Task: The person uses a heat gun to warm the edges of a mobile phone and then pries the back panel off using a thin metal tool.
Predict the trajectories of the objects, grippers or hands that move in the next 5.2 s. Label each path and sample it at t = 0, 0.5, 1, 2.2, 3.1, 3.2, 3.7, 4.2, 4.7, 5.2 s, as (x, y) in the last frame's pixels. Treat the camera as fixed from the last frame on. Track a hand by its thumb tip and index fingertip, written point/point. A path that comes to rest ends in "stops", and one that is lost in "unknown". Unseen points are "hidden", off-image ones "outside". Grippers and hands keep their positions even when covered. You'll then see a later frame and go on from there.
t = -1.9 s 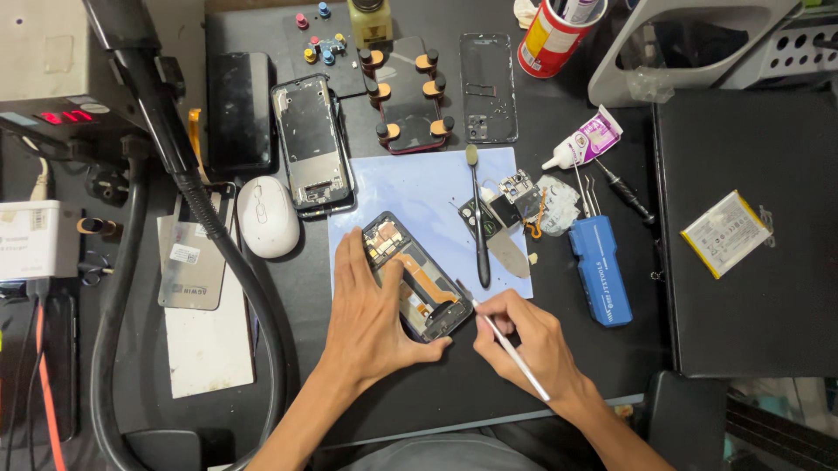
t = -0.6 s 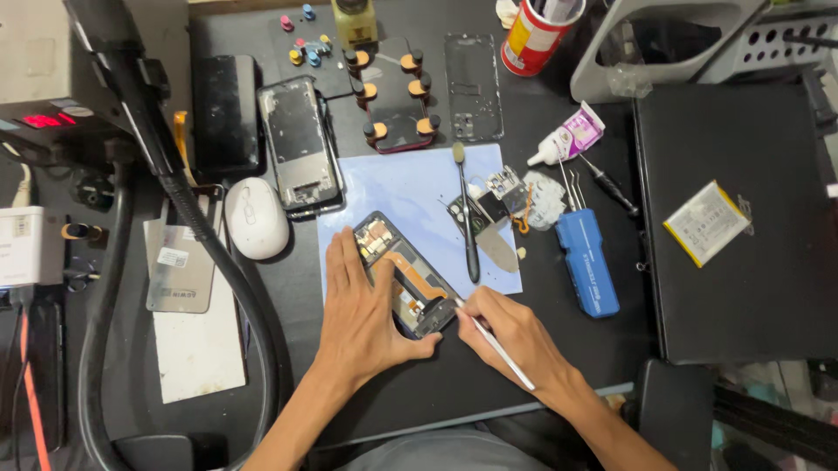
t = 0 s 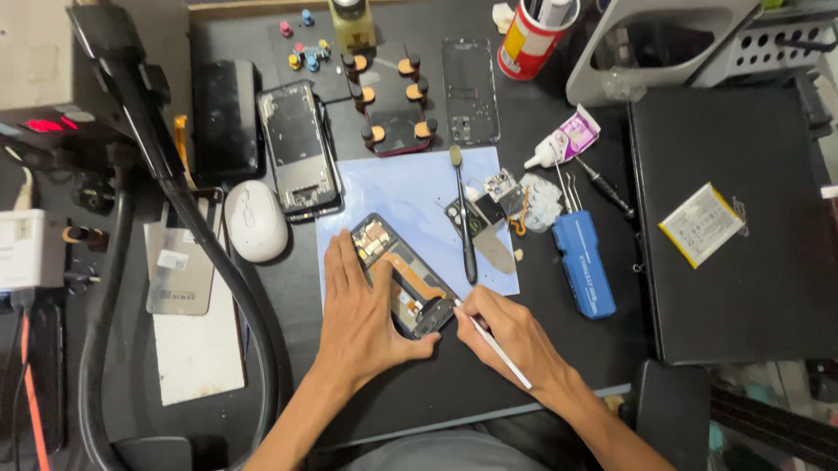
thin silver blade tool: (490, 341) (482, 333) (478, 332) (472, 331) (468, 325) (469, 328) (471, 325) (462, 316) (510, 341) (504, 351)
left hand: (430, 340)/(384, 259) (431, 338)/(382, 261) (430, 344)/(385, 264) (433, 352)/(392, 269) (435, 353)/(394, 268) (435, 351)/(394, 272) (435, 354)/(395, 272) (436, 354)/(395, 271) (437, 355)/(392, 276) (435, 356)/(389, 278)
right hand: (457, 317)/(471, 312) (452, 312)/(465, 308) (449, 312)/(462, 307) (448, 314)/(460, 308) (443, 314)/(453, 303) (444, 312)/(455, 301) (442, 309)/(455, 298) (435, 300)/(447, 291) (481, 325)/(488, 314) (476, 341)/(478, 332)

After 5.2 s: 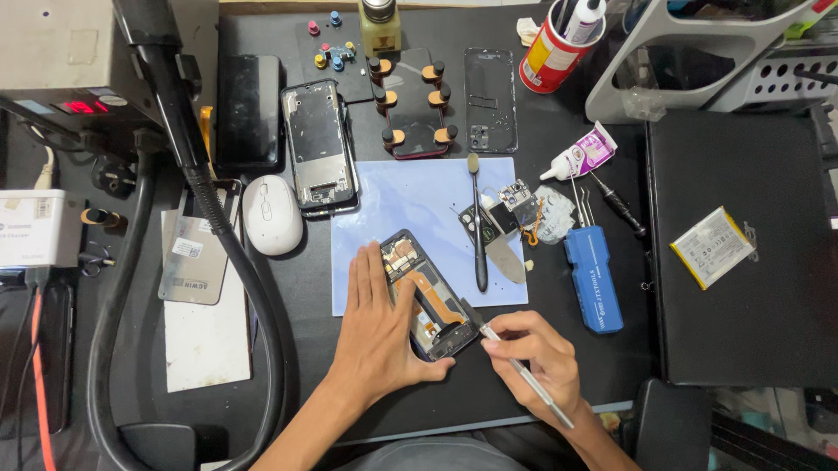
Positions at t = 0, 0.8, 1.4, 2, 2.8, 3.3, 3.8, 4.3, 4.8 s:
thin silver blade tool: (516, 362) (508, 356) (496, 353) (495, 355) (496, 351) (494, 348) (495, 346) (494, 344) (501, 351)
right hand: (488, 351)/(490, 342) (476, 333)/(488, 325) (467, 329)/(477, 319) (464, 329)/(475, 321) (468, 325)/(477, 317) (470, 325)/(475, 317) (470, 325)/(475, 317) (469, 322)/(472, 315) (473, 326)/(480, 316)

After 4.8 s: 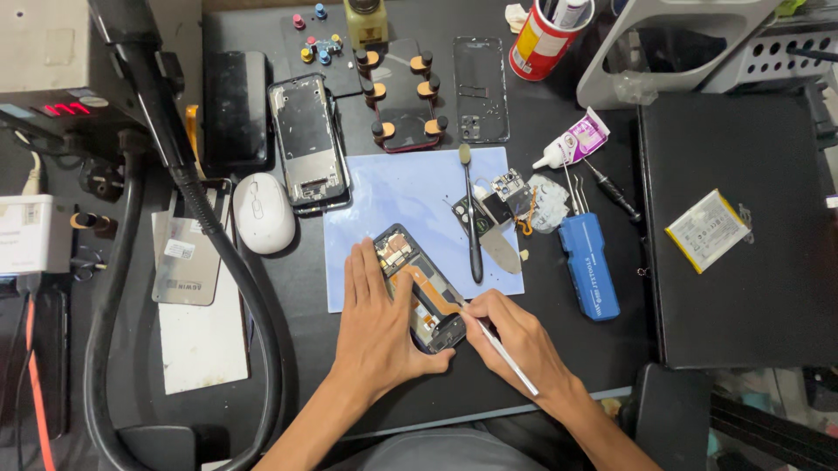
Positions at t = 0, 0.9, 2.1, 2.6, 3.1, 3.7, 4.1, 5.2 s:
thin silver blade tool: (496, 345) (491, 339) (490, 333) (489, 332) (491, 333) (489, 331) (491, 329) (470, 314)
right hand: (467, 321)/(474, 311) (466, 317)/(471, 311) (463, 312)/(469, 303) (462, 311)/(468, 302) (462, 312)/(469, 303) (462, 313)/(469, 303) (463, 310)/(470, 300) (445, 290)/(453, 285)

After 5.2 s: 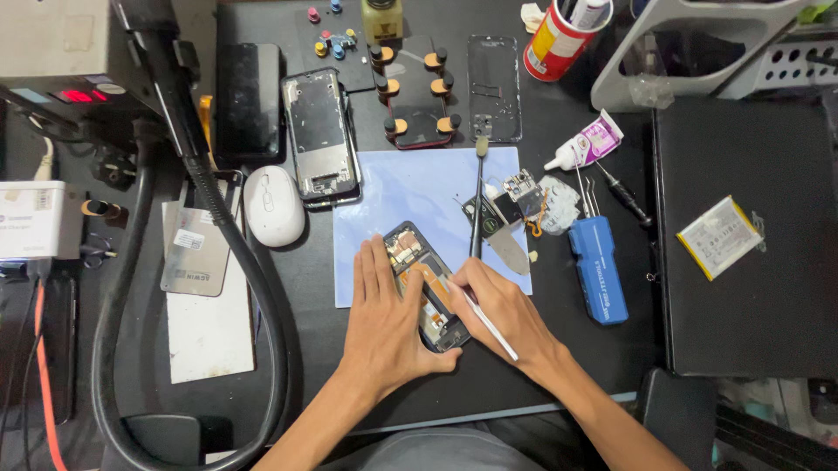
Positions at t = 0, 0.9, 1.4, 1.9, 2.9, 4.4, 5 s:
thin silver blade tool: (478, 314) (470, 310) (474, 311) (476, 313) (481, 323) (497, 337) (487, 335)
right hand: (453, 289)/(462, 285) (446, 285)/(454, 279) (449, 290)/(457, 282) (449, 289)/(459, 281) (457, 299)/(465, 292) (465, 311)/(474, 301) (460, 307)/(463, 293)

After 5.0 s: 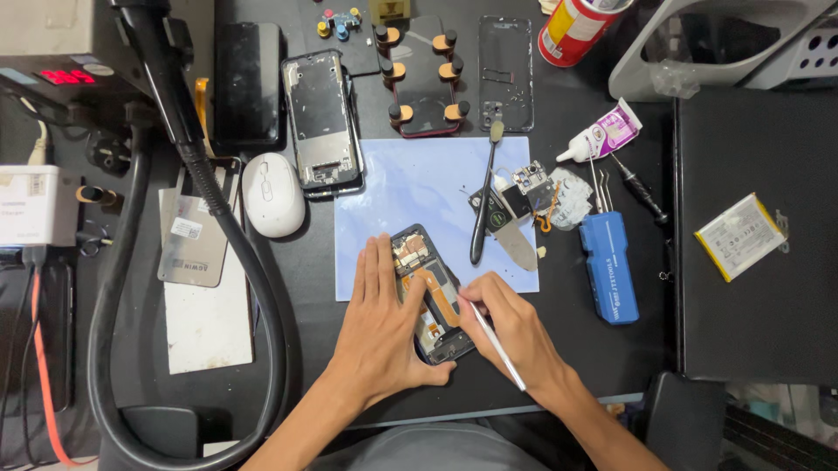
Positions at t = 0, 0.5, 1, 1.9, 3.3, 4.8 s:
thin silver blade tool: (490, 338) (484, 324) (487, 338) (488, 335) (487, 330) (470, 308)
right hand: (462, 307)/(466, 293) (461, 299)/(467, 290) (460, 301)/(464, 294) (462, 309)/(470, 297) (455, 298)/(467, 294) (443, 283)/(454, 277)

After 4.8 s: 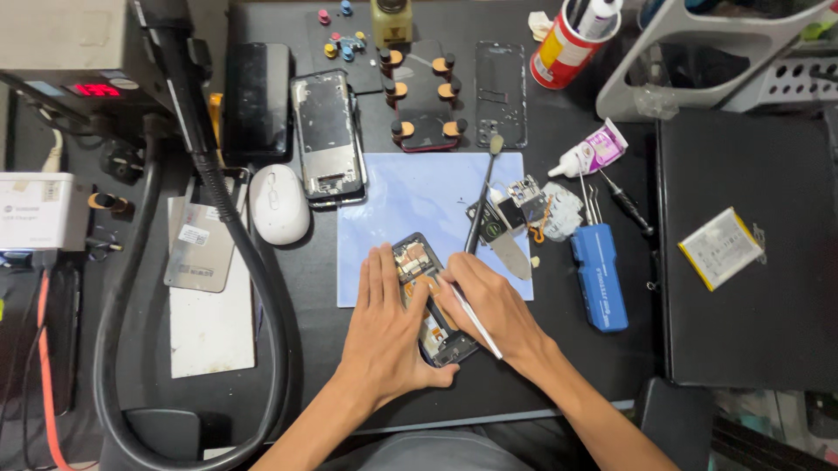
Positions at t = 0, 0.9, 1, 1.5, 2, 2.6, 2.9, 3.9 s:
thin silver blade tool: (467, 311) (465, 301) (462, 297) (463, 294) (478, 319) (477, 316) (469, 307) (468, 290)
right hand: (442, 288)/(452, 282) (437, 282)/(449, 274) (436, 276)/(448, 268) (436, 277)/(445, 267) (451, 296)/(460, 288) (451, 294)/(460, 286) (444, 289)/(453, 281) (439, 272)/(448, 263)

